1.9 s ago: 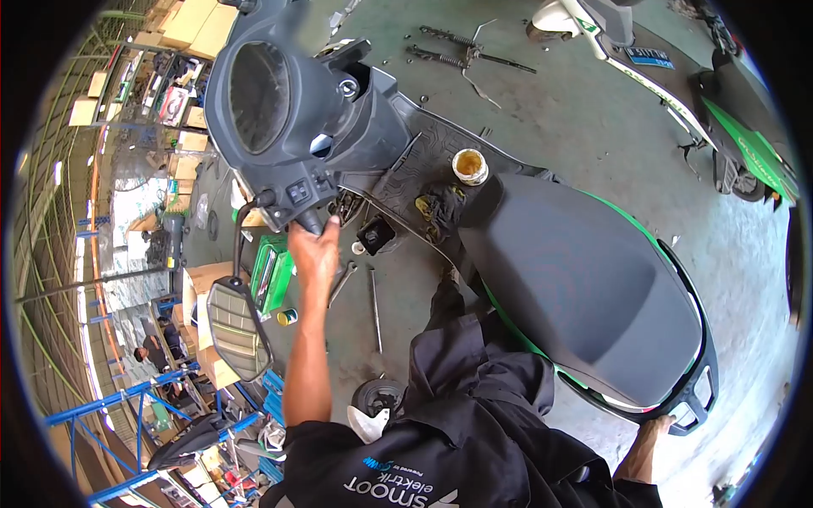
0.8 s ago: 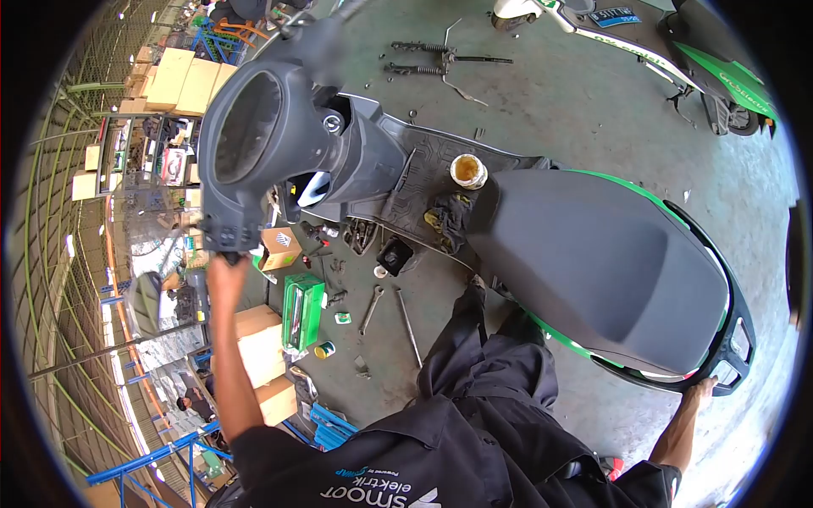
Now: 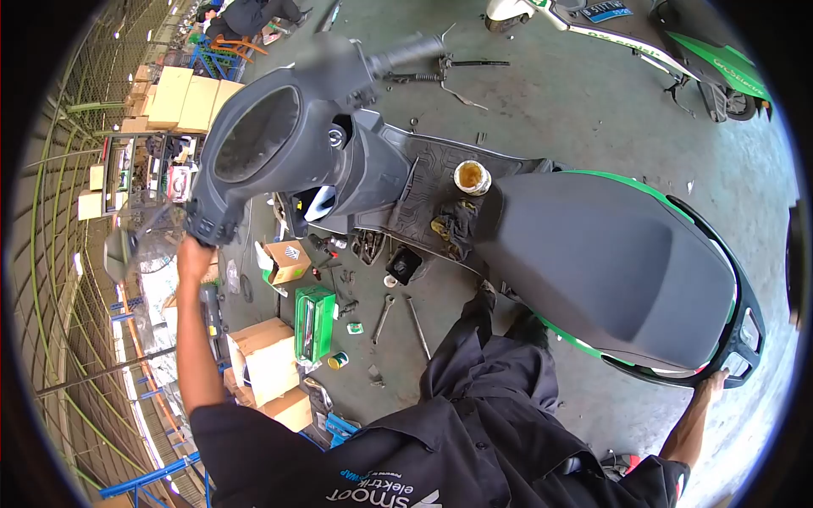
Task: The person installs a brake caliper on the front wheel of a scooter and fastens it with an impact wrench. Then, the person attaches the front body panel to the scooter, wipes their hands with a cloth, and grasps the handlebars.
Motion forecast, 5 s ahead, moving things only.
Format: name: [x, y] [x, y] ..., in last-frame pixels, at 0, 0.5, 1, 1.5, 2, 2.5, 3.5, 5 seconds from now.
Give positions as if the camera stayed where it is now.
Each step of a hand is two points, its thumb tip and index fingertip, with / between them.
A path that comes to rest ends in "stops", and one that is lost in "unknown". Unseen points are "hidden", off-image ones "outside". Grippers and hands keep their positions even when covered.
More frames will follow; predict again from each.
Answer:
black and green scooter: [500, 225] [508, 220] [503, 227] [504, 221] [520, 218] [509, 222] stops
left hand: [214, 244]/[203, 238] [215, 241]/[207, 236] [236, 259]/[223, 260] [345, 277]/[333, 278] [205, 225]/[204, 208] [204, 234]/[201, 227] [236, 263]/[225, 265] [200, 227]/[189, 215]

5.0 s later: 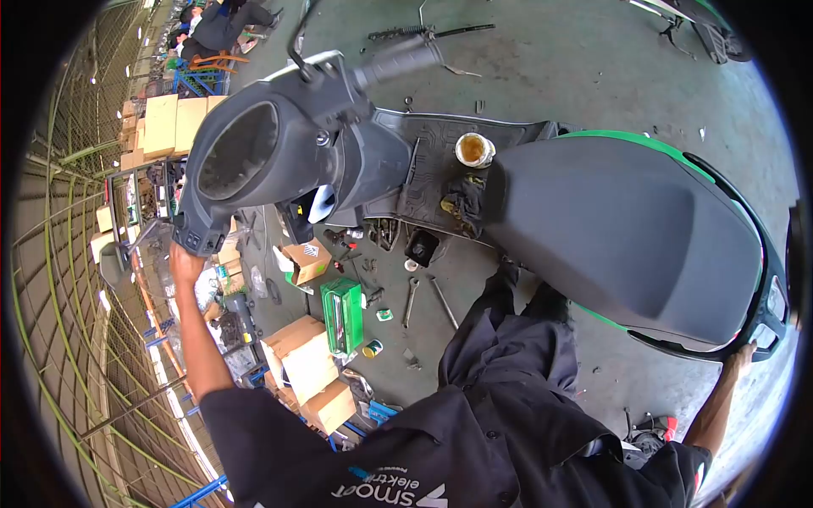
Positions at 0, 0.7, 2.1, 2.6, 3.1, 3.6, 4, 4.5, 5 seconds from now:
black and green scooter: [508, 198] [515, 197] [511, 206] [511, 201] [506, 204] [466, 244] [439, 240] [408, 266] [297, 315]
left hand: [204, 255]/[192, 246] [266, 289]/[258, 290] [212, 255]/[201, 247] [311, 292]/[302, 298] [231, 279]/[221, 274] [228, 265]/[219, 261] [264, 272]/[256, 270] [262, 280]/[253, 277] [271, 275]/[262, 270]
right hand: [754, 340]/[751, 346] [756, 337]/[740, 354] [757, 337]/[742, 352] [757, 334]/[743, 350] [748, 339]/[756, 333] [743, 309]/[752, 308] [730, 293]/[736, 295] [636, 315]/[626, 317] [346, 258]/[350, 245]

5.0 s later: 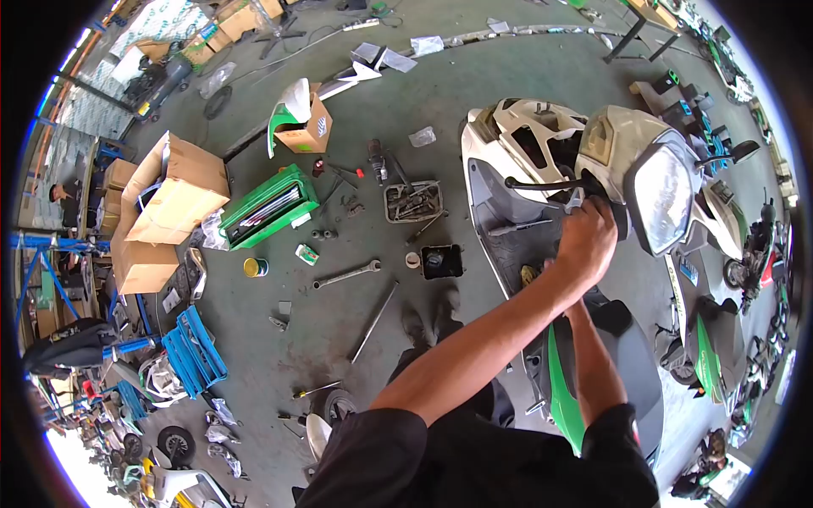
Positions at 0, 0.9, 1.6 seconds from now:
black and green scooter: [600, 317] [635, 330] [643, 348]
left hand: [592, 239]/[590, 218] [610, 236]/[605, 212] [608, 232]/[598, 211]
right hand: [545, 268]/[548, 259] [589, 497]/[573, 476] [604, 495]/[607, 482]

